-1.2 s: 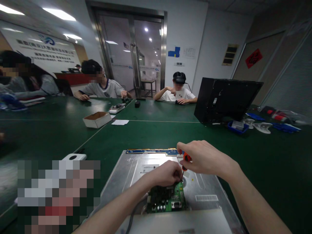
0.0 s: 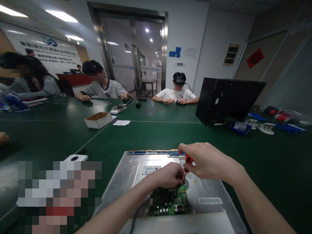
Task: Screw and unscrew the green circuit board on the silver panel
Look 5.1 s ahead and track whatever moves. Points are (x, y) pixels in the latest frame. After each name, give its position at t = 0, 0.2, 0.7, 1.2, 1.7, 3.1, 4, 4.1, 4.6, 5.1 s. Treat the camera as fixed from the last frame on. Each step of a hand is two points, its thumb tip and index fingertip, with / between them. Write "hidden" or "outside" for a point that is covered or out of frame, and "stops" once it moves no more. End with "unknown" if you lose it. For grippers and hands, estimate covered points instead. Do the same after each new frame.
right hand: (186, 165)/(181, 157) (177, 162)/(183, 159) (183, 166)/(185, 160) (184, 164)/(184, 160) (183, 164)/(186, 160) (187, 165)/(184, 160) (183, 161)/(189, 161) (184, 161)/(189, 160) (182, 159)/(188, 156) (184, 166)/(186, 157)

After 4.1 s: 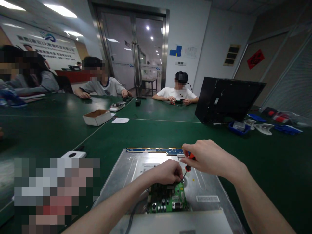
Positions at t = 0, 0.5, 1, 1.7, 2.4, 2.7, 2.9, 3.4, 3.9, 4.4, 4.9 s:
right hand: (183, 159)/(187, 158) (181, 157)/(187, 154) (182, 163)/(185, 155) (183, 160)/(184, 156) (189, 165)/(184, 157) (183, 162)/(186, 157) (188, 164)/(183, 156) (185, 162)/(183, 160) (184, 161)/(187, 158) (186, 164)/(187, 158) (187, 162)/(183, 156)

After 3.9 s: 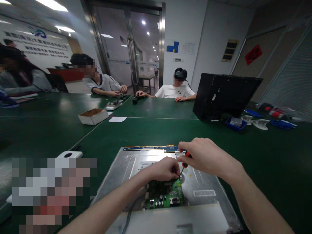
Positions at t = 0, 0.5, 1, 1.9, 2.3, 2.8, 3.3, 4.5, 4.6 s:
right hand: (181, 158)/(184, 155) (183, 161)/(184, 155) (184, 159)/(180, 153) (187, 159)/(182, 154) stops

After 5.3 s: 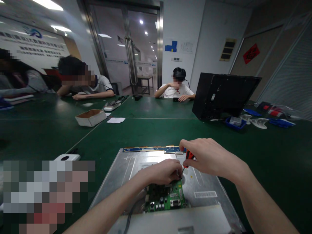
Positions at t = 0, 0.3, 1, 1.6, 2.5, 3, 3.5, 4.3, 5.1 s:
orange and black screwdriver: (188, 159) (187, 161) (186, 157) (184, 159) (184, 158) (191, 159) (195, 153) (196, 149) (199, 149)
left hand: (174, 179)/(183, 179) (174, 179)/(183, 179) (174, 179)/(181, 181) (173, 180)/(179, 180) (174, 179)/(180, 183) (177, 179)/(182, 175) (155, 164)/(155, 163) (175, 188)/(178, 192) (163, 162)/(165, 162)
right hand: (187, 159)/(183, 153) (186, 162)/(182, 155) (181, 160)/(181, 152) (182, 158)/(181, 154) (178, 160)/(180, 153) (185, 161)/(186, 153) (191, 151)/(196, 153) (192, 147)/(196, 150) (193, 146)/(198, 149)

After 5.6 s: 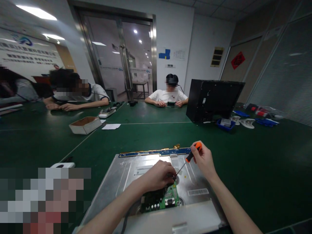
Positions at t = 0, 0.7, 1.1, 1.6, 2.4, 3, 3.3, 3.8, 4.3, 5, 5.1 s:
orange and black screwdriver: (192, 155) (188, 158) (183, 158) (180, 160) (178, 160) stops
right hand: (191, 146)/(191, 151) (185, 152)/(187, 155) (177, 153)/(180, 150) (177, 161)/(172, 149) (173, 161)/(171, 148) (175, 162)/(172, 151) (176, 159)/(175, 147) (175, 158)/(177, 148) (175, 158)/(176, 150) stops

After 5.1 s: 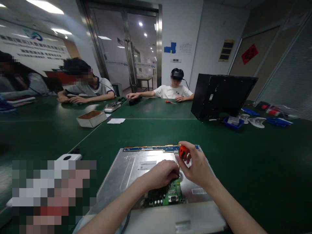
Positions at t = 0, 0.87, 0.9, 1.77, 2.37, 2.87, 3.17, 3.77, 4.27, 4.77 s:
orange and black screwdriver: (182, 154) (182, 154) (182, 154) (192, 150) (194, 149) (199, 151) (202, 154) (205, 165) (204, 170) (204, 175)
left hand: (178, 175)/(181, 175) (177, 176)/(181, 176) (177, 176)/(181, 176) (169, 162)/(173, 162) (162, 162)/(164, 162) (170, 170)/(172, 174) (179, 200)/(183, 201) (183, 201)/(183, 203) (182, 205)/(183, 206) (182, 205)/(182, 205)
right hand: (179, 157)/(179, 145) (178, 157)/(180, 145) (178, 156)/(180, 145) (186, 149)/(192, 138) (189, 147)/(194, 137) (193, 148)/(199, 138) (197, 150)/(203, 140) (201, 161)/(209, 148) (201, 166)/(208, 153) (201, 172)/(207, 157)

